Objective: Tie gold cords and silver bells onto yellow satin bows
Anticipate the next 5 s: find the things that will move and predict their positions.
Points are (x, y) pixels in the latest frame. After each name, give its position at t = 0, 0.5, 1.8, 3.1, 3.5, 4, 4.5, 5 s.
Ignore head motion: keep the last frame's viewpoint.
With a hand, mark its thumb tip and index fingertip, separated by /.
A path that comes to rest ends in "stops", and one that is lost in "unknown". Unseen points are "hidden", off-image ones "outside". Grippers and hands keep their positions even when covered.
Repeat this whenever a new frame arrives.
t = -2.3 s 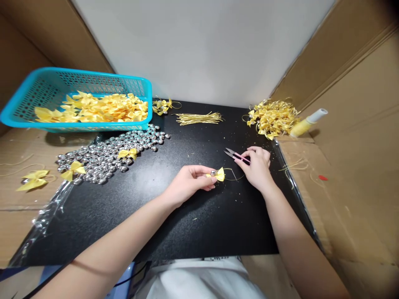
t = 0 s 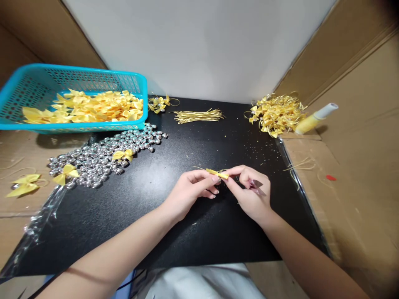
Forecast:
pink thread snips: (254, 184) (259, 190) (258, 164) (245, 188) (246, 197) (243, 185) (236, 197) (246, 174)
yellow satin bow: (218, 174) (216, 177) (220, 184) (218, 190) (221, 184) (217, 178) (217, 182) (217, 185)
left hand: (222, 179)/(221, 182) (218, 179)/(213, 182) (221, 181)/(216, 186) (209, 190)/(218, 197) (216, 187)/(218, 189) (220, 176)/(211, 183) (216, 178)/(224, 179) (214, 167)/(223, 174)
right hand: (227, 177)/(249, 194) (233, 180)/(252, 195) (224, 180)/(249, 181) (232, 193)/(247, 190) (226, 188)/(222, 180) (221, 181)/(222, 184) (221, 189)/(217, 185) (220, 184)/(222, 182)

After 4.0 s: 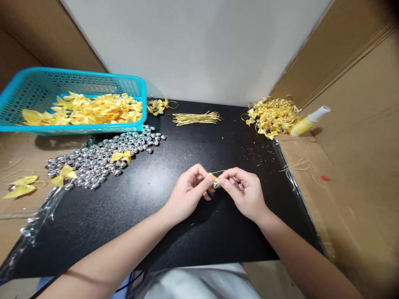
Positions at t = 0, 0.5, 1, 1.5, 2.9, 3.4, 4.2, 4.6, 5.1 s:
pink thread snips: (239, 185) (233, 197) (241, 174) (241, 174) (237, 171) (239, 170) (230, 178) stops
yellow satin bow: (214, 179) (214, 183) (214, 185) (216, 190) (216, 185) (215, 182) (206, 177) stops
silver bell: (216, 185) hidden hidden hidden hidden hidden (209, 168) (211, 173) (215, 171)
left hand: (217, 176)/(208, 184) (213, 179)/(221, 180) (211, 168)/(220, 175) (220, 181)/(215, 179) (215, 182)/(214, 199) (220, 182)/(216, 198) (209, 174)/(211, 188) (211, 177)/(213, 191) (212, 178)/(219, 188)

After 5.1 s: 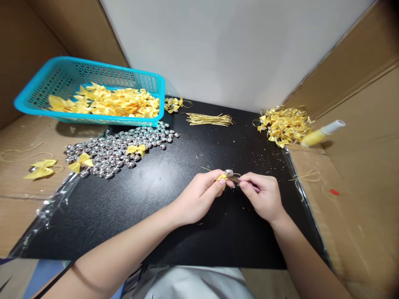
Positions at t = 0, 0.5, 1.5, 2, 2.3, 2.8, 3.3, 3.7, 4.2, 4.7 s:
pink thread snips: (243, 183) (245, 183) (242, 184) (241, 183) (243, 184) (244, 182) (244, 184) (246, 184) (248, 183) (256, 193)
yellow satin bow: (222, 179) (222, 178) (221, 179) (226, 181) (224, 183) (218, 180) (218, 184) (219, 182) (222, 179) (224, 190)
left hand: (226, 179)/(231, 190) (226, 180)/(229, 191) (222, 180)/(216, 193) (230, 179)/(223, 194) (232, 181)/(220, 194) (223, 175)/(210, 189) (224, 172)/(217, 189) (226, 176)/(226, 193) (228, 182)/(230, 161) (227, 199)/(227, 210)
right hand: (238, 182)/(237, 189) (238, 182)/(239, 190) (234, 183)/(237, 190) (238, 182)/(240, 192) (240, 183)/(240, 191) (238, 182)/(240, 190) (238, 183)/(241, 191) (239, 184)/(243, 189) (240, 185)/(245, 185) (243, 195)/(247, 191)

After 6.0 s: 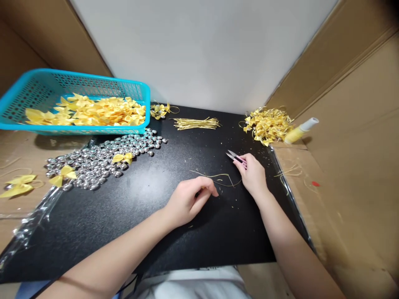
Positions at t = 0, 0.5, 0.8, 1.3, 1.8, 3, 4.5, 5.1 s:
yellow satin bow: hidden (205, 184) (206, 183) (207, 183) (208, 184) (213, 182) stops
left hand: (208, 190)/(213, 194) (212, 187)/(213, 190) (212, 197)/(217, 196) (216, 186)/(216, 186) (210, 190)/(214, 188) (213, 180)/(208, 189) (209, 181)/(203, 183) (214, 184)/(207, 188)
right hand: (234, 161)/(238, 161) (237, 160)/(239, 157) (208, 190)/(211, 191) (226, 169)/(225, 168) (218, 180)/(216, 172) (217, 179)/(215, 186) (237, 166)/(233, 159) (218, 180)/(215, 184)

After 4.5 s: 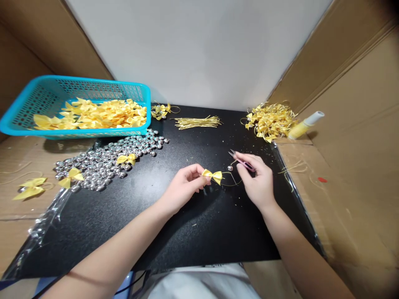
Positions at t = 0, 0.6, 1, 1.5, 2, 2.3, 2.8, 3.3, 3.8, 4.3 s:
yellow satin bow: (213, 176) (214, 178) (215, 178) (215, 180) (216, 179) (216, 181) (215, 180) (215, 185) (219, 196) (220, 191)
left hand: (212, 179)/(206, 181) (217, 183)/(209, 186) (215, 181)/(208, 184) (217, 183)/(210, 188) (216, 182)/(209, 186) (217, 184)/(210, 188) (217, 184)/(209, 188) (218, 184)/(210, 188) (213, 187)/(214, 185) (218, 191)/(217, 188)
right hand: (239, 164)/(235, 156) (220, 178)/(218, 183) (226, 176)/(226, 179) (222, 179)/(221, 184) (223, 180)/(223, 182) (223, 180)/(222, 185) (222, 182)/(221, 187) (219, 183)/(219, 190) (220, 195)/(220, 198) (218, 188)/(213, 185)

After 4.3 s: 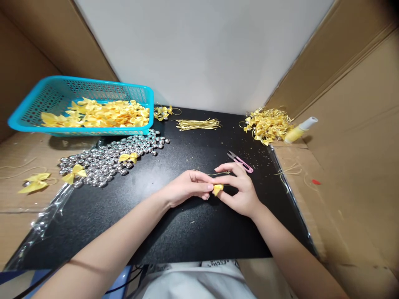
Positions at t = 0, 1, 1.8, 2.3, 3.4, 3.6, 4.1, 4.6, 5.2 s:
yellow satin bow: (218, 189) (195, 158) (189, 171) hidden hidden hidden (183, 189) stops
gold cord: (217, 174) (217, 174) (211, 175) (233, 165) (193, 185) (185, 182) (183, 189) (181, 209) (196, 212)
left hand: (215, 189)/(214, 187) (199, 158)/(196, 160) (190, 168)/(184, 173) (205, 166)/(206, 158) (199, 164)/(196, 173) (189, 155)/(184, 164) (171, 163)/(182, 172) (160, 189)/(159, 198) (199, 206)/(195, 217)
right hand: (216, 187)/(211, 184) (228, 175)/(232, 177) (231, 175)/(230, 177) (241, 152)/(241, 158) (206, 200)/(200, 191) (197, 200)/(189, 198) (194, 210)/(199, 209) (201, 218)/(201, 225) (201, 202)/(204, 207)

